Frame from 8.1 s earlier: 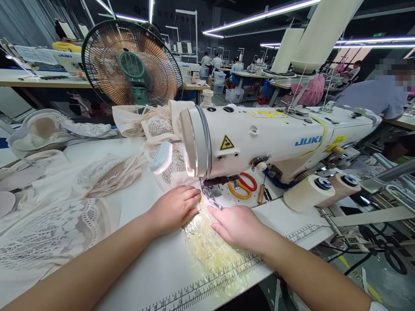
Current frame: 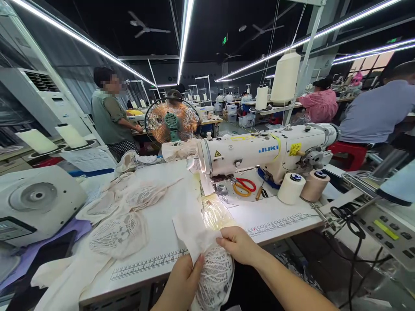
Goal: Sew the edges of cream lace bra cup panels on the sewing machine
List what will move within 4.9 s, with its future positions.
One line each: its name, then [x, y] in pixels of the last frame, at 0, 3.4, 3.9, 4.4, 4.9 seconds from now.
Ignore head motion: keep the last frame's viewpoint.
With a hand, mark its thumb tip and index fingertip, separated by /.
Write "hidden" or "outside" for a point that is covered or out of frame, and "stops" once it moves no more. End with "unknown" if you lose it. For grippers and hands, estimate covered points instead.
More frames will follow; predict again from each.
cream lace bra panel: [209, 263] [237, 252] [231, 247] [216, 231] [211, 224]

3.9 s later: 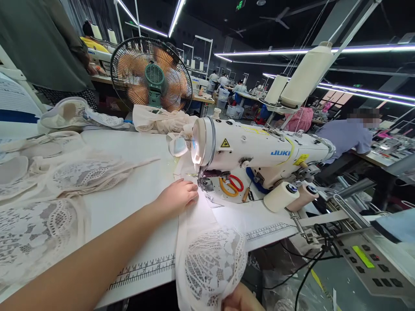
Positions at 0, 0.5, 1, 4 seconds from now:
cream lace bra panel: [209, 259] [197, 246] [193, 236] [193, 225]
left hand: [193, 200]/[195, 201] [199, 206]/[196, 211] [203, 207]/[199, 213] [187, 202]/[189, 189]

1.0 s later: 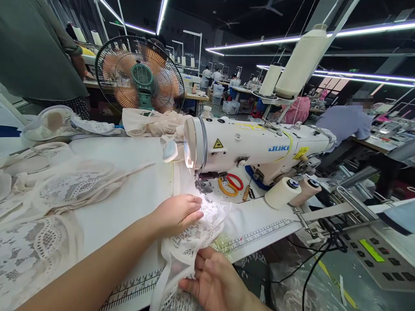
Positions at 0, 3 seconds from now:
cream lace bra panel: [191, 246] [193, 231]
left hand: [201, 212]/[199, 218] [185, 208]/[186, 193]
right hand: [207, 265]/[187, 248] [216, 190]/[210, 187]

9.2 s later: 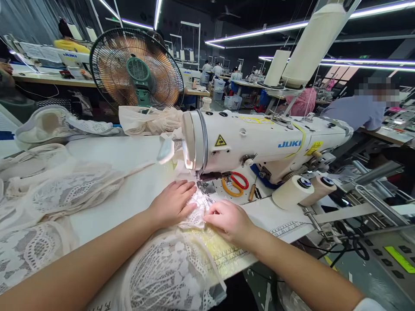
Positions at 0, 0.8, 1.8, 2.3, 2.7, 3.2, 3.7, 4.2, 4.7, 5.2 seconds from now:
cream lace bra panel: [174, 242] [170, 241] [165, 226] [164, 226] [173, 220] [182, 224] [184, 222] [185, 225] [184, 220] [186, 213]
left hand: [195, 203]/[196, 189] [195, 213]/[201, 216] [185, 193]/[196, 194] [183, 219]/[191, 215] [194, 188]/[187, 192] [186, 203]/[192, 198] [186, 202]/[194, 196] [189, 198]/[193, 198] [186, 190]/[191, 191] [182, 229]/[181, 197]
right hand: [209, 220]/[207, 223] [208, 212]/[206, 217] [209, 211]/[201, 211] [218, 206]/[208, 204] [185, 255]/[181, 232] [206, 227]/[201, 214] [207, 221]/[202, 212] [209, 221]/[207, 219] [208, 213]/[205, 210] [217, 224]/[209, 219]

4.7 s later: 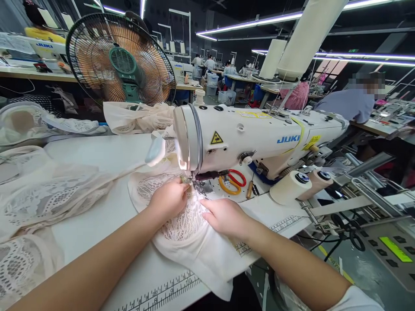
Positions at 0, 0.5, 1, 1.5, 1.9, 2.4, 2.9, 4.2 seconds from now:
cream lace bra panel: [180, 223] [182, 215] [180, 206] [178, 198] [179, 192] [182, 187] [179, 187] [171, 173]
left hand: [181, 191]/[186, 192] [179, 233]/[177, 199] [174, 223]/[171, 187] [171, 203]/[171, 174] [174, 196]/[176, 171] [171, 185]/[173, 169] [215, 270]/[215, 237] [192, 220]/[198, 218]
right hand: [205, 214]/[203, 211] [215, 225]/[207, 220] [210, 219]/[201, 209] [208, 216]/[198, 196] [207, 220]/[206, 217] [210, 223]/[211, 224] [230, 249]/[219, 247] [213, 220]/[207, 217]

